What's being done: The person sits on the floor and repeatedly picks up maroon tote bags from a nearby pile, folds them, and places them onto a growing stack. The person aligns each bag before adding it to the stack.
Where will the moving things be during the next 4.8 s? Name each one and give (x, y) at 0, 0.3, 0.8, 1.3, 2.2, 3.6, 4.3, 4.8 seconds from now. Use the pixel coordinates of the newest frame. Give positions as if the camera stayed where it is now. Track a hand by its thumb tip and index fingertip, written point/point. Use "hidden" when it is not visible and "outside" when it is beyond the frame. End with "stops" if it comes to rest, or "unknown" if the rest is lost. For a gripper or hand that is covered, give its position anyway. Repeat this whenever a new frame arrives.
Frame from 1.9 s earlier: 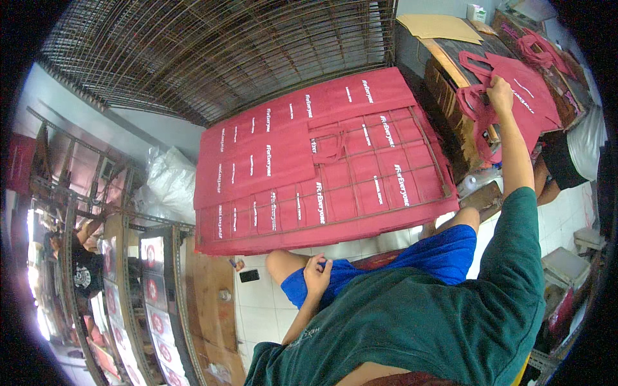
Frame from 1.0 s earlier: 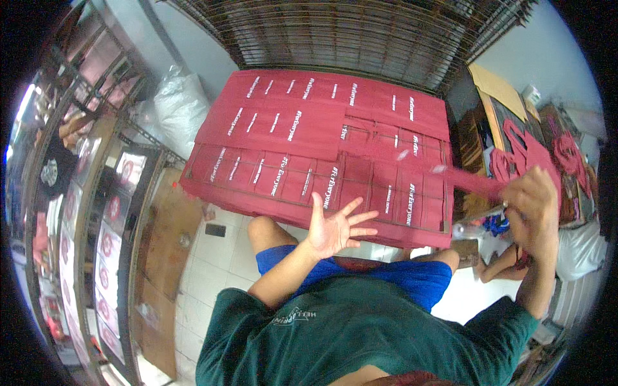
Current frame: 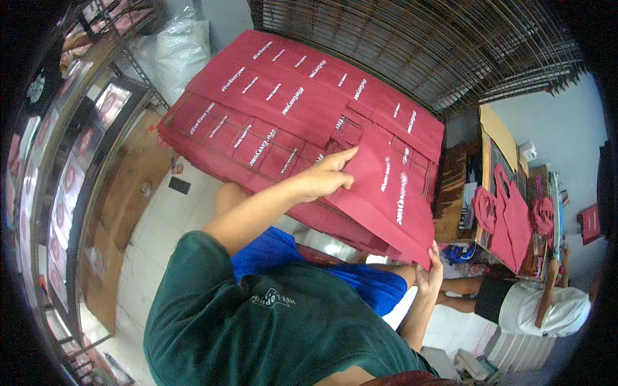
maroon printed tote bag: (391, 193) (373, 187) (380, 89) (340, 121) (340, 119) (345, 121) stops
maroon printed tote bag: hidden hidden hidden hidden hidden (520, 219) (525, 222) (548, 241)
left hand: (349, 187)/(365, 153) (345, 152)/(345, 133) (278, 87)/(264, 60) (252, 236)/(247, 223) (251, 236)/(247, 223) (246, 234)/(243, 222) (296, 224)/(296, 211) (405, 229)/(407, 252)
right hand: (432, 252)/(436, 240) (440, 220)/(445, 206) (420, 158)/(436, 140) (380, 162)/(391, 148) (376, 161)/(390, 149) (499, 237)/(509, 233) (544, 217)/(549, 213) (572, 241)/(576, 227)

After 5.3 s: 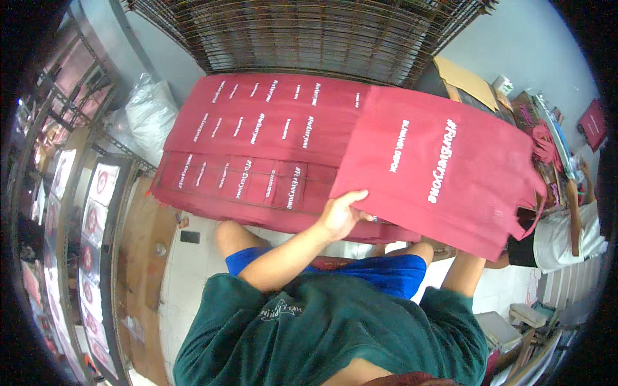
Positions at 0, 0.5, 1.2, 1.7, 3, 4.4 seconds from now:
maroon printed tote bag: (435, 164) (370, 188) (366, 143) stops
maroon printed tote bag: hidden hidden hidden hidden (536, 135) (408, 171)
left hand: (359, 193)/(367, 183) (323, 192)/(320, 172) (241, 254)/(248, 253) (237, 249)/(247, 248) (229, 251)/(241, 250) (431, 133)/(411, 91)
right hand: (505, 163)/(507, 151) (432, 202)/(433, 200) (412, 162)/(419, 159) (411, 164)/(414, 164) (478, 190)/(484, 187) (415, 81)/(412, 64)

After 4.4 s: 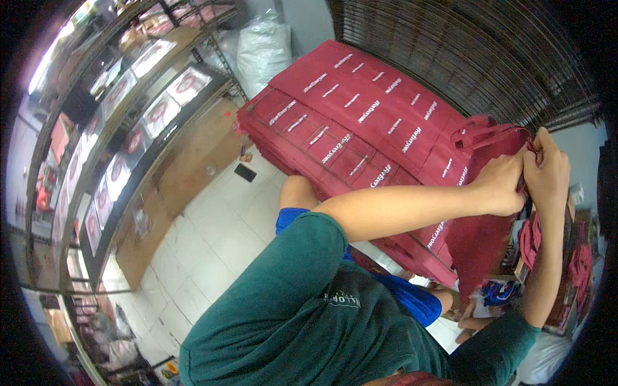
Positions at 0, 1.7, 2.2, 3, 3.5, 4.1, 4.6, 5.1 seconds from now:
maroon printed tote bag: (480, 220) (278, 118) (281, 115) (283, 116) stops
maroon printed tote bag: hidden hidden hidden hidden hidden (556, 252) (548, 226) (486, 235)
left hand: (524, 197)/(524, 155) (272, 139)/(254, 136) (272, 139)/(254, 135) (271, 138)/(253, 132) (276, 161)/(258, 149) (313, 224)/(315, 217) (342, 225)/(344, 217) (418, 180)/(437, 189)
right hand: (530, 148)/(533, 134) (378, 198)/(383, 191) (387, 199)/(392, 191) (393, 203)/(397, 196) (427, 215)/(435, 207) (535, 274)/(548, 275) (571, 239)/(578, 230) (559, 252)/(556, 231)

